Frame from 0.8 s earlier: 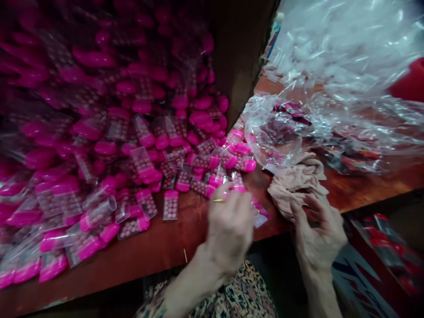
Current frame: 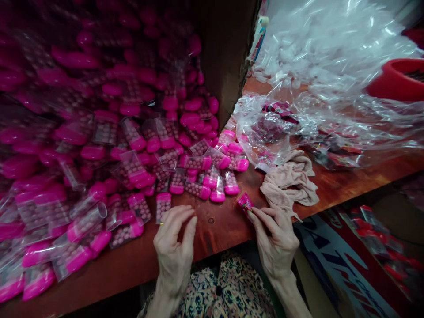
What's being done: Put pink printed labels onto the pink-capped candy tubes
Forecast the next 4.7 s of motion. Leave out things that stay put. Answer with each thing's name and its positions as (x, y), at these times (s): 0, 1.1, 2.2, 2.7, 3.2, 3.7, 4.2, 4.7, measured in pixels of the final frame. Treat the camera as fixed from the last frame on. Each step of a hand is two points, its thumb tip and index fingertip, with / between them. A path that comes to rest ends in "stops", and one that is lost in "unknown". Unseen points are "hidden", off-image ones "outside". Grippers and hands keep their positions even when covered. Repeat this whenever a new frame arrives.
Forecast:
pink printed label: (244, 203) (195, 229) (148, 238) (149, 230) (156, 226) (154, 228) (156, 228) (161, 222)
pink-capped candy tube: (163, 207) (163, 207) (160, 207) (179, 231) (174, 241) (170, 244) (172, 243) (174, 238)
left hand: (194, 217)/(197, 211) (185, 222)/(189, 228) (130, 235)/(133, 233) (130, 229)/(129, 229) (139, 222)/(138, 225) (137, 223)/(136, 225) (141, 222)/(141, 223) (157, 222)/(154, 219)
right hand: (252, 214)/(248, 208) (203, 233)/(197, 234) (158, 210)/(171, 201) (174, 235)/(183, 220) (170, 248)/(178, 232) (167, 252)/(173, 236) (170, 250)/(174, 235) (173, 244)/(174, 230)

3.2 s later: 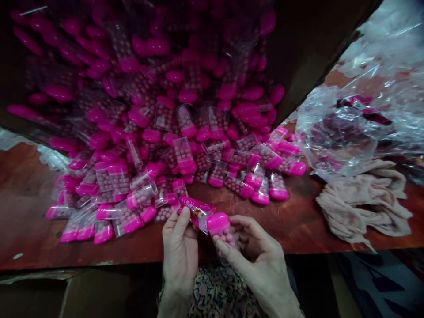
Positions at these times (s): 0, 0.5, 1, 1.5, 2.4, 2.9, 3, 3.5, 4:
pink printed label: (197, 213) (191, 213) (194, 214) (198, 209) (196, 205) (201, 205) (201, 205) (201, 204) (204, 204)
pink-capped candy tube: (223, 232) (218, 235) (219, 234) (220, 229) (212, 229) (215, 227) (216, 227) (216, 226) (217, 224)
left hand: (189, 206)/(186, 208) (186, 206)/(184, 208) (190, 206)/(188, 207) (205, 210)/(200, 206) (202, 208)/(203, 203) (207, 209)/(216, 208) (209, 210)/(217, 209) (208, 210)/(217, 212) (217, 214)/(220, 211)
right hand: (218, 238)/(224, 224) (213, 241)/(218, 227) (215, 240)/(219, 227) (217, 234)/(217, 221) (211, 237)/(212, 220) (213, 236)/(218, 225) (213, 235)/(218, 225) (214, 235)/(216, 225) (219, 232)/(218, 221)

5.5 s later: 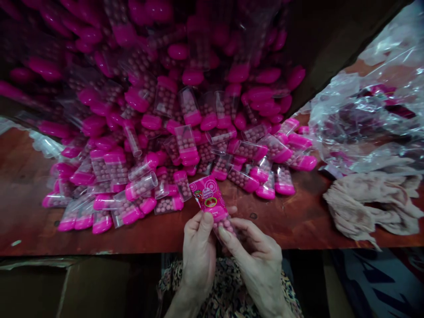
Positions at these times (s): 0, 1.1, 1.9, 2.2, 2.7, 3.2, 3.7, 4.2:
pink printed label: (209, 198) (205, 203) (202, 210) (198, 216) (213, 211) (217, 208) (211, 204) (223, 216)
pink-capped candy tube: (221, 220) (218, 223) (215, 229) (214, 233) (220, 230) (223, 226) (214, 222) (224, 223)
left hand: (212, 208)/(223, 207) (214, 212)/(220, 208) (214, 220)/(220, 214) (208, 230)/(215, 219) (225, 228)/(233, 223) (220, 218)/(236, 222) (211, 212)/(215, 219) (224, 224)/(227, 226)
right hand: (220, 230)/(221, 225) (216, 233)/(217, 230) (214, 237)/(213, 230) (213, 241)/(213, 229) (218, 239)/(219, 228) (222, 235)/(225, 226) (218, 235)/(226, 211) (229, 237)/(238, 216)

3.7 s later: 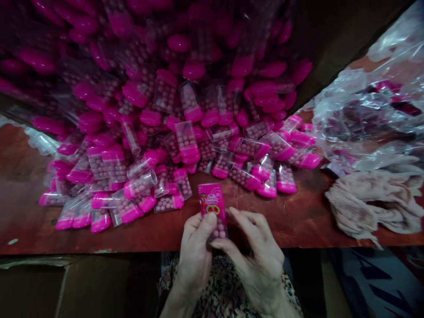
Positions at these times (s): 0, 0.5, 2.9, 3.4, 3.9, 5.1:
pink printed label: (212, 203) (225, 215) hidden hidden hidden hidden
pink-capped candy tube: (216, 221) (226, 222) hidden hidden hidden hidden
left hand: (212, 211)/(216, 218) (226, 224)/(229, 225) (355, 243)/(348, 212) (351, 218)/(359, 220) (169, 225)/(162, 211) (152, 219)/(116, 206)
right hand: (219, 234)/(228, 210) (231, 236)/(241, 216) (361, 212)/(356, 207) unknown

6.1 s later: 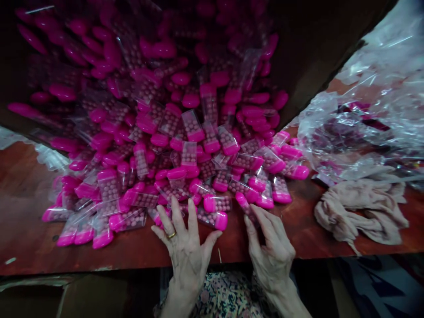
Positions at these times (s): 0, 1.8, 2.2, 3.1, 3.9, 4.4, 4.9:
pink printed label: hidden hidden (327, 175) (340, 177) (317, 218) stops
left hand: (217, 226)/(191, 199) (215, 230)/(216, 217) (263, 249)/(279, 241) (346, 232)/(332, 227) (321, 230)/(313, 215) (324, 228)/(312, 211) (322, 229)/(311, 212)

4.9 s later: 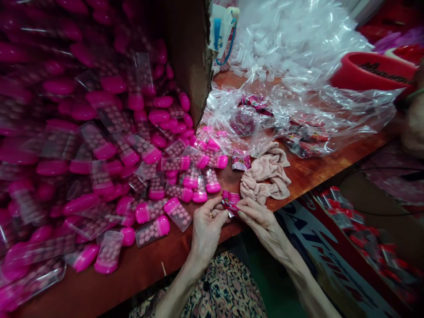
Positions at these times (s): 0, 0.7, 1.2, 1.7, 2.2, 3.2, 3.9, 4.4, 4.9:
pink printed label: (231, 202) (232, 204) (248, 203) (239, 221) (227, 212) (232, 232) (215, 235) (218, 224) (206, 239)
left hand: (232, 209)/(228, 195) (227, 210)/(225, 198) (229, 205)/(238, 205) (233, 208)/(241, 213) (223, 206)/(227, 209) (230, 215)/(230, 233) (210, 198)/(218, 225) (210, 198)/(215, 208) unknown
right hand: (239, 212)/(230, 217) (240, 208)/(232, 211) (255, 202)/(246, 199) (250, 221)/(237, 212) (254, 203)/(248, 188) (231, 211)/(231, 220) (219, 236)/(219, 248) (218, 220)/(217, 232) (211, 228)/(212, 246)

